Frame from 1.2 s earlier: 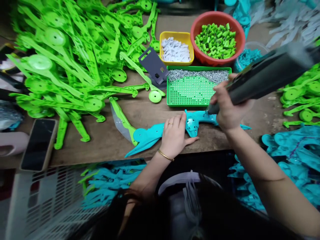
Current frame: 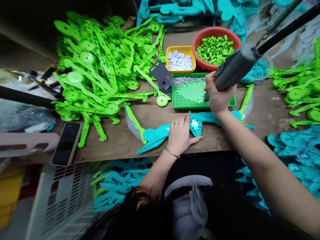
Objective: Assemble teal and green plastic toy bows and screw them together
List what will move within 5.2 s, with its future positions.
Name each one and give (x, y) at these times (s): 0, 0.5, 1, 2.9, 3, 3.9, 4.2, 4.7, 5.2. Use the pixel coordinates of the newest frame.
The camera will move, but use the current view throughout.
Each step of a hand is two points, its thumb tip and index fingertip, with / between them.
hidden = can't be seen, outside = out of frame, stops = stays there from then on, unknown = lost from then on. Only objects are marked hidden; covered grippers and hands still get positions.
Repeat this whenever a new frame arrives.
teal and green toy bow: (195, 125) (189, 123) (189, 121) (185, 126) stops
grey electric screwdriver: (235, 69) (273, 96) (248, 97) hidden hidden (255, 69) (318, 86) (313, 121) (287, 96)
left hand: (201, 136)/(190, 115) (197, 124)/(187, 115) (195, 124)/(189, 116) (223, 127)/(219, 109) (222, 128)/(219, 110) (221, 129)/(218, 112) (223, 130)/(223, 112) stops
right hand: (207, 75)/(211, 75) (231, 102)/(246, 90) (213, 103)/(224, 89) unknown

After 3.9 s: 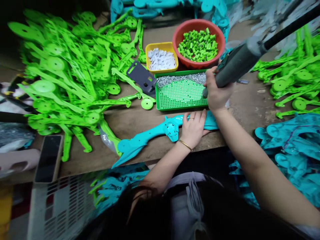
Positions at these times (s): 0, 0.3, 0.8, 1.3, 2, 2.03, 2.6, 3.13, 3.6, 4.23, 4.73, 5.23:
teal and green toy bow: (171, 128) (171, 128) (172, 128) (172, 129) (172, 129) (172, 129) (171, 129) (168, 132) (168, 135) (168, 134) (168, 134) (165, 140)
grey electric screwdriver: (235, 65) (291, 83) (290, 118) (265, 93) (235, 65) (239, 63) (277, 95) (272, 66) (246, 58) (274, 84) (272, 74) (256, 58)
left hand: (210, 128)/(205, 110) (212, 129)/(210, 110) (213, 128)/(212, 111) (213, 127)/(211, 111) (212, 128)/(210, 113) (212, 128)/(210, 112) (213, 127)/(212, 111) (211, 132)/(209, 116) (209, 135)/(208, 118) (219, 135)/(218, 119) (218, 135)/(218, 120) (217, 144)/(218, 129)
right hand: (208, 69)/(213, 70) (243, 87)/(252, 77) (241, 114)/(257, 105) unknown

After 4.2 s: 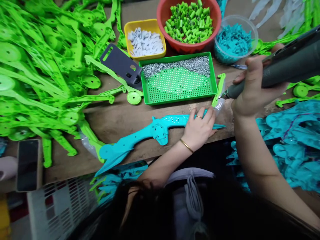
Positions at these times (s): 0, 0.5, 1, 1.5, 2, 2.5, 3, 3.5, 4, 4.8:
teal and green toy bow: (160, 131) (160, 131) (158, 137) stops
grey electric screwdriver: (282, 65) (280, 52) (260, 31) (256, 35) (307, 25) (298, 31) (293, 26) (287, 21) (305, 30) hidden
left hand: (215, 129)/(215, 112) (215, 129)/(215, 112) (214, 138)/(214, 122) stops
right hand: (254, 62)/(257, 63) (237, 63)/(243, 64) (226, 40)/(233, 40) (225, 39)/(232, 44) (263, 35)/(272, 42) (260, 37)/(271, 43) unknown

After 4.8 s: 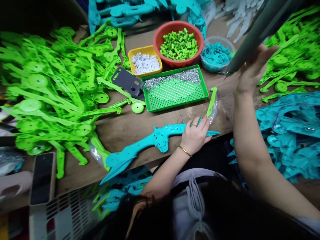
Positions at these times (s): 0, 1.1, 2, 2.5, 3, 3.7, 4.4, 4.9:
teal and green toy bow: (161, 139) (158, 141) (163, 145) (159, 143) (180, 127) (196, 124) (189, 136) (193, 131)
left hand: (211, 135)/(209, 120) (139, 154)/(132, 142) (132, 156)/(125, 147) (58, 183)/(43, 151) (69, 183)/(71, 165) (121, 178)/(114, 152) (129, 170)/(120, 149) (118, 159)/(114, 145)

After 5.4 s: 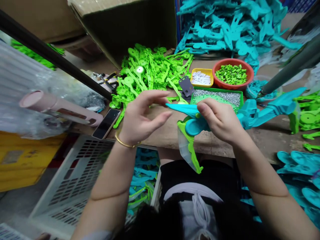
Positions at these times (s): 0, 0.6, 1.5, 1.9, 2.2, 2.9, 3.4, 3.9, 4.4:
teal and green toy bow: (247, 115) (246, 118) (174, 129) (146, 153) (130, 146) (141, 131) (150, 128) (170, 131) (170, 130)
left hand: (177, 118)/(175, 101) (181, 139)/(180, 136) (165, 142)/(162, 129) (178, 137)/(175, 131) (182, 137)/(169, 141) (191, 135)/(181, 121) (189, 135)/(195, 118) (218, 142)/(217, 129) (223, 140)/(216, 132)
right hand: (196, 106)/(197, 114) (187, 135)/(182, 120) (229, 121)/(231, 124) (208, 144)/(197, 137) (202, 146)/(198, 150) (210, 138)/(199, 125) (218, 134)/(205, 131) (226, 143)/(236, 132) (237, 145)/(243, 129)

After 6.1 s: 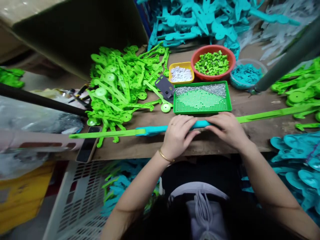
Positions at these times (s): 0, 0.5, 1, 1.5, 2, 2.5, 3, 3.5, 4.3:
teal and green toy bow: (193, 125) (205, 125) (216, 130) (222, 127) (222, 121) (224, 123) (210, 127) (203, 130) (150, 147)
left hand: (196, 134)/(196, 124) (138, 136)/(130, 128) (162, 147)/(155, 143) (166, 148)/(161, 138) (166, 143)/(162, 137) (135, 148)/(125, 133) (135, 153)/(128, 147) (127, 158)/(122, 147) (150, 152)/(151, 141)
right hand: (207, 128)/(204, 121) (203, 125)/(203, 114) (163, 145)/(164, 141) (170, 144)/(172, 136) (169, 142)/(170, 133) (177, 144)/(180, 133) (139, 150)/(141, 149) (135, 157)/(135, 147) (159, 154)/(152, 145)

